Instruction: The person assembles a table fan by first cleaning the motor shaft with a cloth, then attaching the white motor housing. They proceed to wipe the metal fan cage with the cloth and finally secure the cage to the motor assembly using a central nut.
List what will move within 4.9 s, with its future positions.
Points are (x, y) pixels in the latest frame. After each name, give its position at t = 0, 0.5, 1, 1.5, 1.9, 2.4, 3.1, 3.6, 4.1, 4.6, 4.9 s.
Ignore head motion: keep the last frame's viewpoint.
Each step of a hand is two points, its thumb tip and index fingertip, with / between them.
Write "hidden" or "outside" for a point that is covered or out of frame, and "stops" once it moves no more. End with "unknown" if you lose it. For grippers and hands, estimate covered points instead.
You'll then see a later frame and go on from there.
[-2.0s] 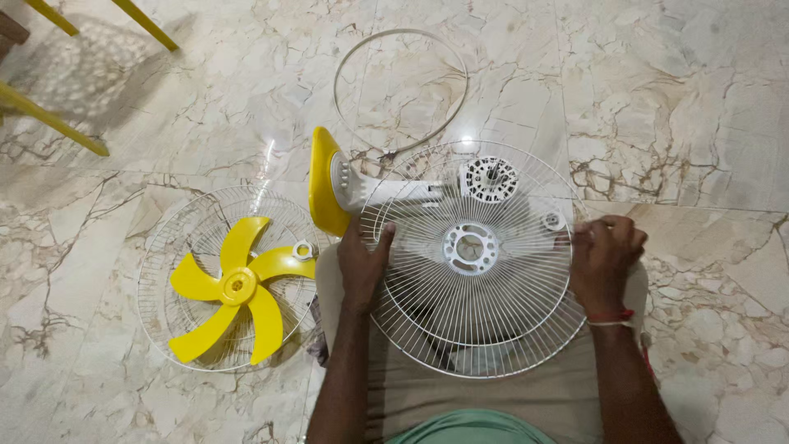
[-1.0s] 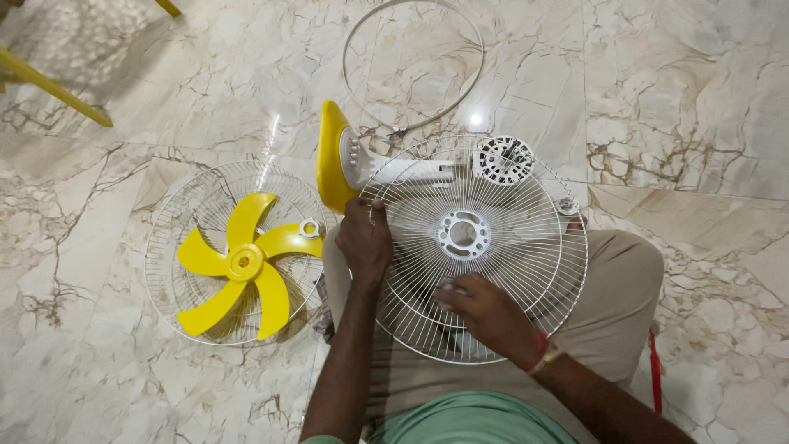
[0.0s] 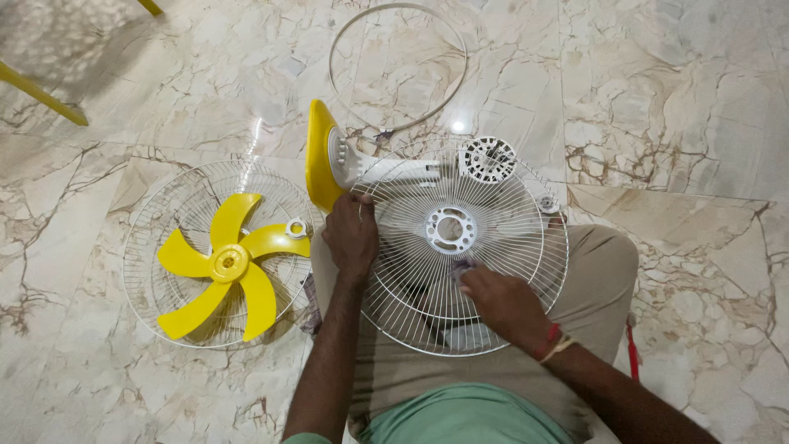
grey-purple cleaning cloth: (465, 271) (403, 208) (493, 230) (429, 232) (468, 219) (389, 251) (526, 189) (441, 306) (368, 181) (501, 162) (560, 227)
left hand: (367, 194)/(359, 202) (368, 197)/(361, 197) (372, 198)/(360, 200) (374, 200)/(360, 200) (375, 200)/(360, 201) (367, 198)/(360, 195) (367, 197)/(358, 195) (346, 202)/(348, 189) (365, 212)/(350, 199) stops
right hand: (463, 291)/(464, 279) (410, 203)/(408, 194) (492, 235)/(495, 221) (429, 236)/(431, 226) (468, 217)/(469, 213) (393, 253)/(390, 242) (535, 182)/(537, 182) (444, 309)/(438, 294) (369, 185)/(371, 179) (504, 166)/(509, 161) (560, 228)/(565, 221)

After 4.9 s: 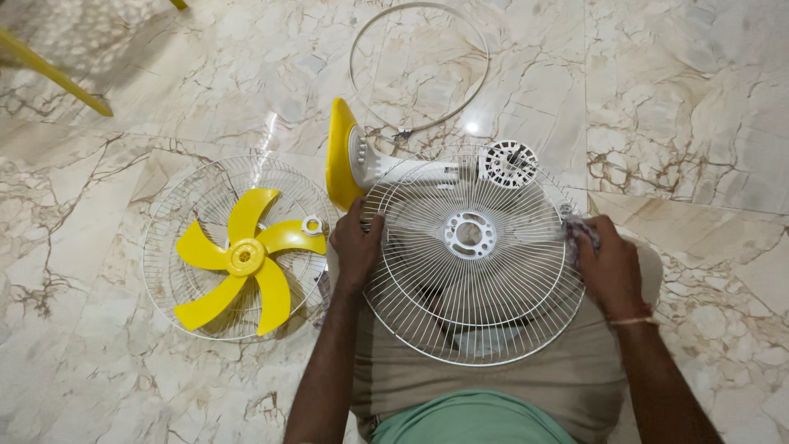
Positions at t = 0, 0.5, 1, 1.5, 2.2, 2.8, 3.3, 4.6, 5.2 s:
white wire rear fan grille: (471, 248) (472, 243) (471, 241) (472, 246) (480, 249) (473, 254) (528, 195) (478, 252) (475, 249)
grey-purple cleaning cloth: (579, 232) (388, 341) (527, 291) (513, 153) (431, 138) (606, 254) (726, 243) (540, 229) (544, 204)
left hand: (382, 215)/(362, 198) (386, 213)/(364, 195) (383, 212)/(363, 195) (387, 215)/(366, 198) (383, 241)/(365, 215) (375, 249)/(355, 221) (307, 214)/(325, 143) (362, 241)/(363, 219) (360, 241)/(361, 219)
right hand: (580, 233)/(584, 226) (395, 342)/(390, 327) (536, 291)/(541, 281) (517, 146)/(529, 150) (426, 143)/(432, 139) (612, 252)/(600, 249) outside/(747, 201) (525, 232)/(518, 225) (535, 217)/(522, 213)

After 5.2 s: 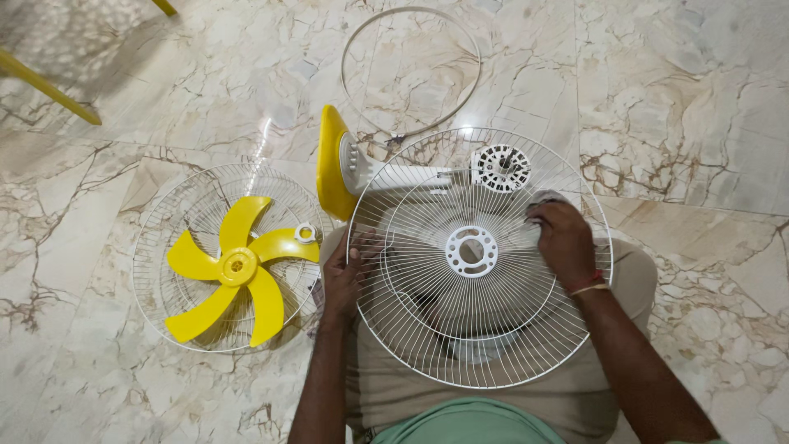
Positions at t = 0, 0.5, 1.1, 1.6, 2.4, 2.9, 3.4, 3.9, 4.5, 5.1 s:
grey-purple cleaning cloth: (545, 206) (540, 231) (530, 241) (537, 243) (527, 291) (523, 270) (508, 281) (539, 283) (479, 324) (446, 292)
left hand: (356, 249)/(356, 225) (352, 246)/(354, 221) (401, 266)/(376, 226) (421, 279)/(412, 242) (422, 279)/(418, 244) (419, 277)/(419, 245) (410, 275)/(419, 244) (413, 269)/(405, 237) (410, 262)/(399, 234) (367, 242)/(384, 232)
right hand: (536, 220)/(523, 216) (533, 247)/(522, 239) (503, 260)/(501, 249) (528, 258)/(525, 258) (504, 341)/(497, 339) (488, 305)/(481, 300) (476, 303)/(468, 295) (477, 294)/(472, 285) (436, 328)/(429, 323) (431, 292)/(430, 289)

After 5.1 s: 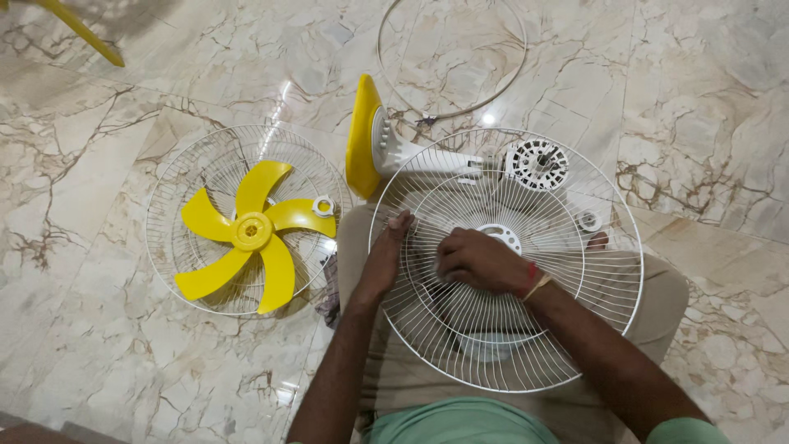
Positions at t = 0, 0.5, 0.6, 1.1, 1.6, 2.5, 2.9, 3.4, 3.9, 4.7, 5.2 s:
white wire rear fan grille: (501, 253) (500, 255) (500, 253) (501, 253) (506, 254) (535, 219) (572, 133) (545, 152) (539, 157) (528, 154) (526, 155)
grey-purple cleaning cloth: (462, 279) (478, 263) (476, 229) (498, 211) (505, 236) (670, 270) (683, 193) (641, 202) (645, 196) (642, 202) (610, 225)
left hand: (391, 219)/(406, 212) (407, 222)/(410, 216) (420, 228)/(417, 219) (434, 256)/(425, 229) (433, 254)/(426, 227) (390, 200)/(391, 193) (437, 121)/(433, 101) (423, 133)/(426, 121) (422, 178)/(424, 150) (411, 154)/(412, 131) (410, 153)/(411, 132)
right hand: (448, 278)/(447, 274) (449, 265)/(447, 266) (453, 221)/(450, 222) (482, 184)/(475, 184) (522, 235)/(519, 234) (656, 236)/(651, 222) (686, 175)/(681, 165) (640, 196)/(637, 189) (639, 193)/(638, 181) (655, 189)/(644, 191) (612, 207)/(617, 209)

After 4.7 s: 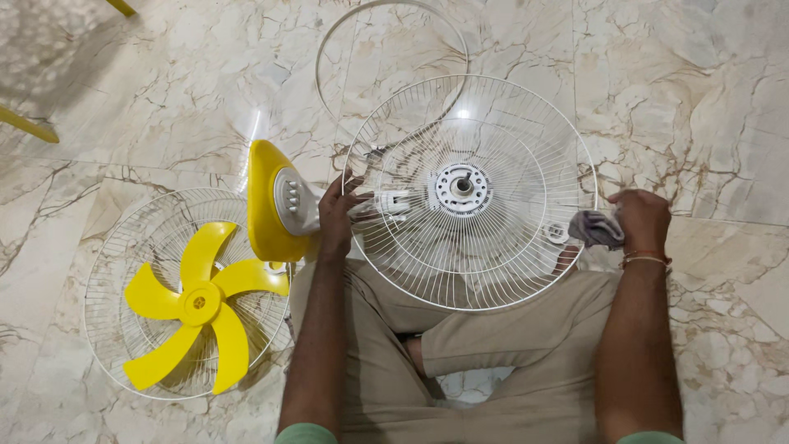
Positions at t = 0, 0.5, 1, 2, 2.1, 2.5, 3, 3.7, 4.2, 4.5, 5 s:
grey-purple cleaning cloth: (597, 228) (574, 246) (515, 259) stops
white plastic ring nut: (276, 264) (276, 264) (276, 264) (276, 264) (276, 264) (276, 264) hidden hidden (269, 265) (220, 270) (440, 170)
left hand: (352, 195)/(351, 169) (351, 194)/(351, 170) (340, 184)/(356, 173) (292, 289)/(292, 268) (289, 306)/(298, 287) (295, 321)/(294, 308) (297, 275)/(277, 262) (288, 272)/(268, 256) (270, 270)/(269, 266) (238, 278)/(231, 278) (441, 189)/(436, 179)
right hand: (622, 197)/(612, 198) (584, 214)/(590, 215) (590, 198)/(593, 190) (638, 335)/(649, 325) (634, 335)/(645, 325) (684, 333)/(704, 316) (621, 293)/(634, 277) (622, 255)/(640, 248) (588, 225)/(591, 220) (590, 220)/(591, 215) (510, 194)/(526, 149)

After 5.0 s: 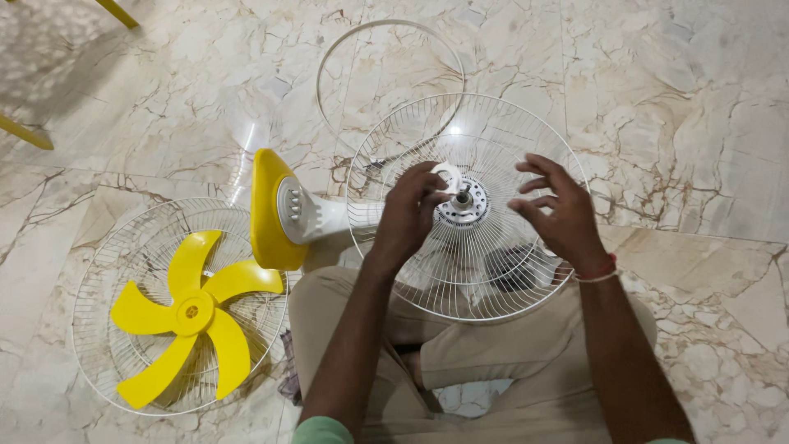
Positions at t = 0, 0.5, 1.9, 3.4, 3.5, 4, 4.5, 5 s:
white plastic ring nut: (446, 179) (468, 181) stops
left hand: (446, 197)/(441, 187) (463, 205)/(463, 180) (459, 232)/(452, 194) (459, 244)/(457, 189) (459, 243)/(456, 189) (457, 242)/(456, 188) (458, 243)/(456, 190) (461, 234)/(454, 187)
right hand: (512, 202)/(527, 160) (474, 209)/(471, 168) (471, 220)/(465, 181) (470, 223)/(469, 174) (469, 225)/(467, 177) (474, 218)/(489, 200) (470, 209)/(464, 171) (474, 204)/(460, 176)

